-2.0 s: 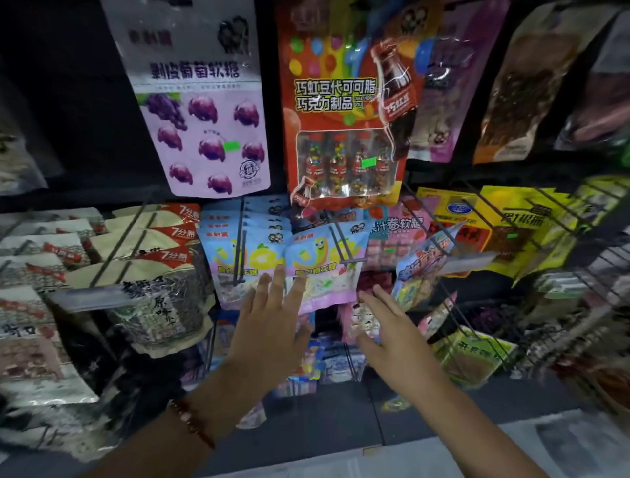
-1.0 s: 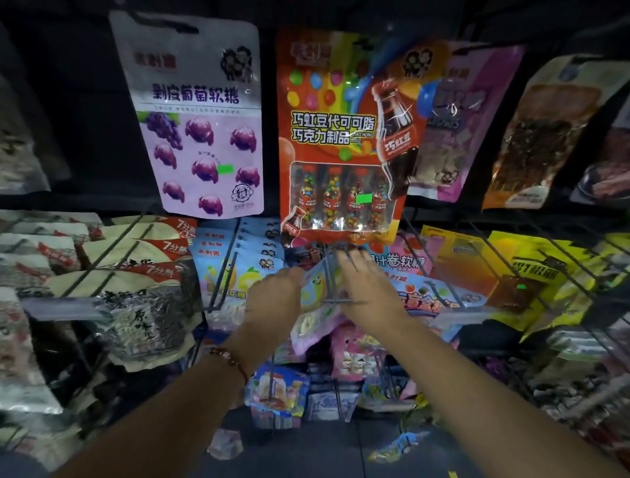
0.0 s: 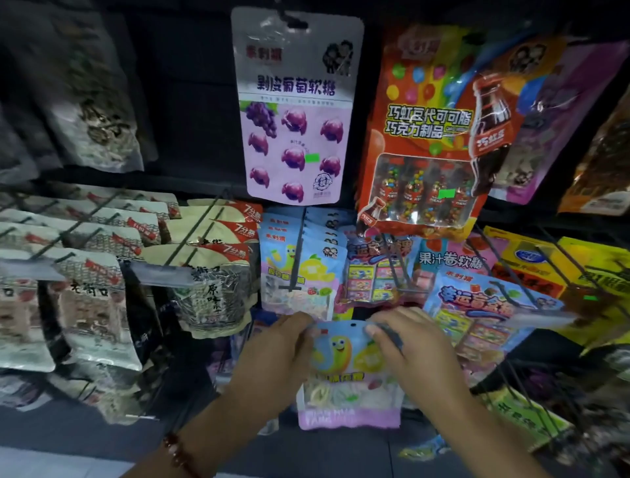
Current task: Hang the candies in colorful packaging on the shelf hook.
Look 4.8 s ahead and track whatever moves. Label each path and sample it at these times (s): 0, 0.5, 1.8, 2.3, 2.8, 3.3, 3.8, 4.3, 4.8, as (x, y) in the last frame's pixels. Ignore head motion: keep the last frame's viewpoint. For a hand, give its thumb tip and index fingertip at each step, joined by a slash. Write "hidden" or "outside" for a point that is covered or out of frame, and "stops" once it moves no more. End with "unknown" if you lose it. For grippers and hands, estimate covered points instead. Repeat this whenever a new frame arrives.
light blue and pink marshmallow bag: (349, 375) (281, 347) (289, 327) (290, 330) (293, 324) (291, 326) (300, 291) (288, 303) (288, 303)
left hand: (315, 328)/(319, 327) (253, 304)/(261, 312) (261, 281)/(268, 288) (260, 275)/(268, 285) (259, 275)/(266, 286) (263, 268)/(270, 274) (268, 270)/(270, 253) (287, 357)/(284, 300) (379, 352)/(375, 295)
right hand: (371, 325)/(370, 331) (303, 309)/(305, 317) (308, 292)/(305, 287) (309, 290)/(305, 292) (306, 285)/(304, 290) (305, 276)/(305, 286) (312, 270)/(314, 261) (330, 328)/(342, 290) (424, 354)/(434, 315)

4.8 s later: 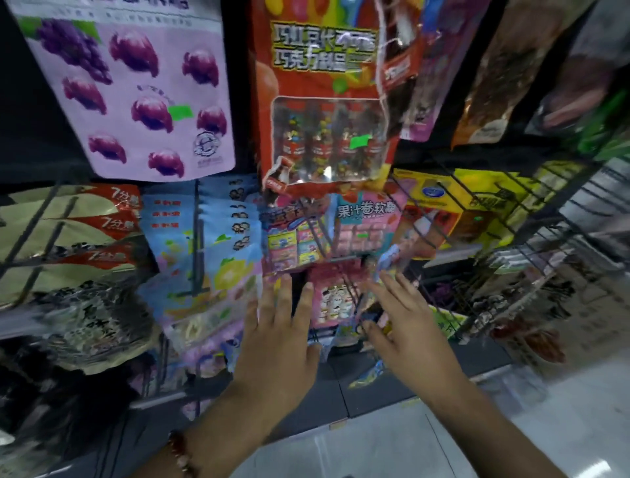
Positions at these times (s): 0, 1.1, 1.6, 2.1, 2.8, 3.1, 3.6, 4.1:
colorful lucky-box candy bag: (386, 268) (409, 272) (413, 273) (429, 289) (377, 334) (339, 317) (326, 298) (315, 265)
left hand: (320, 330)/(304, 271) (404, 249)/(405, 212) (389, 263)/(402, 240) (412, 266)/(414, 259) (355, 292)/(356, 284) (309, 282)/(312, 281) (304, 255)/(304, 250) (282, 246)/(285, 230)
right hand: (364, 317)/(367, 275) (441, 231)/(427, 197) (455, 239)/(441, 234) (468, 260)/(484, 266) (412, 292)/(403, 295) (367, 267)/(369, 281) (356, 249)/(354, 255) (342, 227)/(339, 228)

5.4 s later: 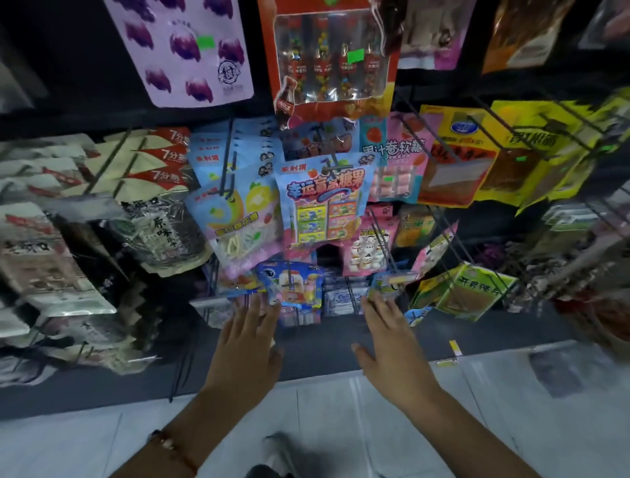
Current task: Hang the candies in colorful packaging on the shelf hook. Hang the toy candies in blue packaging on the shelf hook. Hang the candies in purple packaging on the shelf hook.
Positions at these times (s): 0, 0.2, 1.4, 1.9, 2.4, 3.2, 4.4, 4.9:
blue toy candy machine bag: (292, 286) (292, 286) (292, 286) (289, 287) (276, 335) (194, 370) (231, 301) (229, 291)
left hand: (283, 342)/(277, 294) (269, 349)/(264, 303) (261, 343)/(268, 315) (275, 314)/(276, 297) (260, 359)/(262, 340) (173, 376)/(147, 353) (207, 312)/(193, 286) (198, 355)/(197, 330)
right hand: (352, 336)/(363, 290) (346, 347)/(357, 300) (297, 330)/(305, 304) (294, 301)/(300, 299) (271, 352)/(293, 334) (195, 370)/(216, 355) (225, 298)/(251, 289) (229, 346)/(251, 327)

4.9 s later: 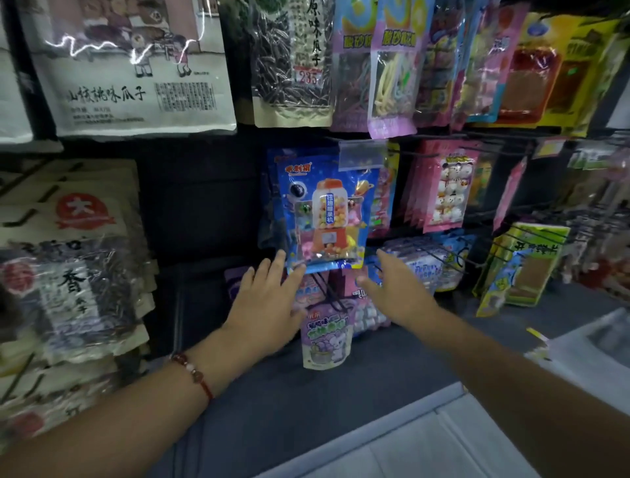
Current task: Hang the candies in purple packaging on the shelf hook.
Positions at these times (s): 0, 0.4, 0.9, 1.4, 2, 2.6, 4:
purple candy pouch: (328, 335) (328, 335) (328, 335) (332, 329) (340, 356) (303, 414) (275, 341)
left hand: (306, 304)/(302, 257) (327, 386)/(321, 337) (329, 354)/(322, 312) (313, 320)/(319, 293) (321, 330)/(331, 320) (287, 365)/(292, 368) (256, 319)/(255, 309)
right hand: (358, 276)/(379, 249) (363, 380)/(374, 332) (352, 346)/(360, 309) (354, 313)/(346, 291) (360, 320)/(358, 324) (327, 361)/(324, 363) (286, 312)/(283, 314)

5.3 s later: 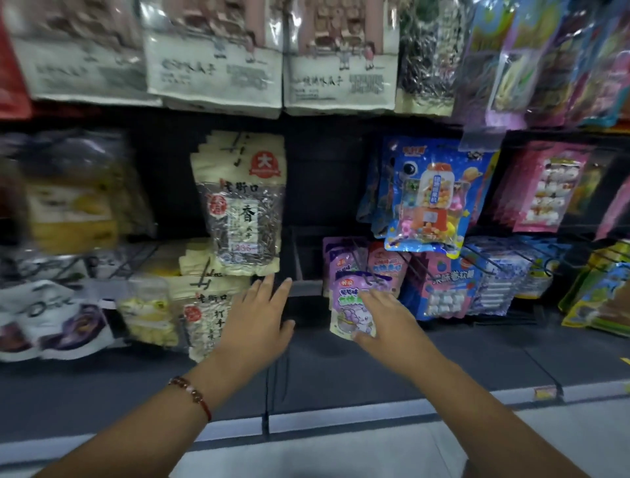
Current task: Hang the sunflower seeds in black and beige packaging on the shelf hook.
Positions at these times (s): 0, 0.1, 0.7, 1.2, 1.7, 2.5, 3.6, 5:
black and beige sunflower seed bag: (242, 212) (242, 212) (242, 212) (252, 210) (249, 226) (202, 347) (150, 370) (187, 336)
beige bag of white sunflower seeds: (209, 317) (209, 317) (209, 317) (209, 317) (209, 317) (209, 317) (203, 302) (265, 316)
left hand: (295, 315)/(287, 271) (272, 318)/(261, 273) (190, 308)/(171, 260) (221, 259)/(208, 222) (199, 270)/(194, 236) (153, 306)/(149, 307) (138, 323)/(133, 336) (181, 295)/(172, 312)
right hand: (349, 326)/(359, 285) (329, 317)/(339, 272) (262, 293)/(271, 248) (250, 232)/(269, 227) (240, 255)/(247, 250) (215, 370)/(222, 358) (215, 284)/(214, 280) (265, 273)/(264, 277)

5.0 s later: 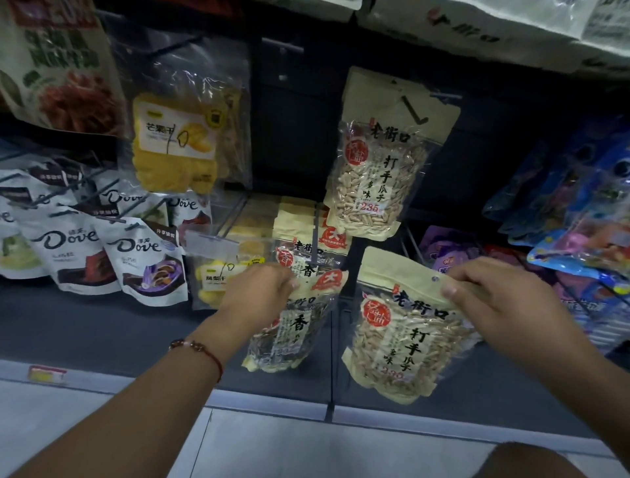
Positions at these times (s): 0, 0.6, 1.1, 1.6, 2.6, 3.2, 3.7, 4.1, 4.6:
black and beige sunflower seed bag: (293, 320) (305, 301) (308, 290) (325, 296) stops
beige bag of white sunflower seeds: (408, 330) (384, 323) (384, 329) (394, 352) (427, 199) (418, 189) (417, 182) (419, 178) (404, 185)
left hand: (296, 274)/(282, 291) (300, 258)/(290, 275) (294, 254)/(293, 261) (330, 285)/(334, 247) (388, 103)/(378, 110) (386, 109)/(378, 119) (383, 112)/(373, 125) (386, 103)/(381, 114) (375, 137)/(370, 108)
right hand: (446, 286)/(443, 292) (414, 301)/(412, 306) (405, 301)/(402, 307) (406, 293)/(403, 302) (462, 131)/(472, 147) (445, 121)/(447, 134) (444, 127)/(444, 133) (455, 120)/(451, 121) (428, 125)/(430, 123)

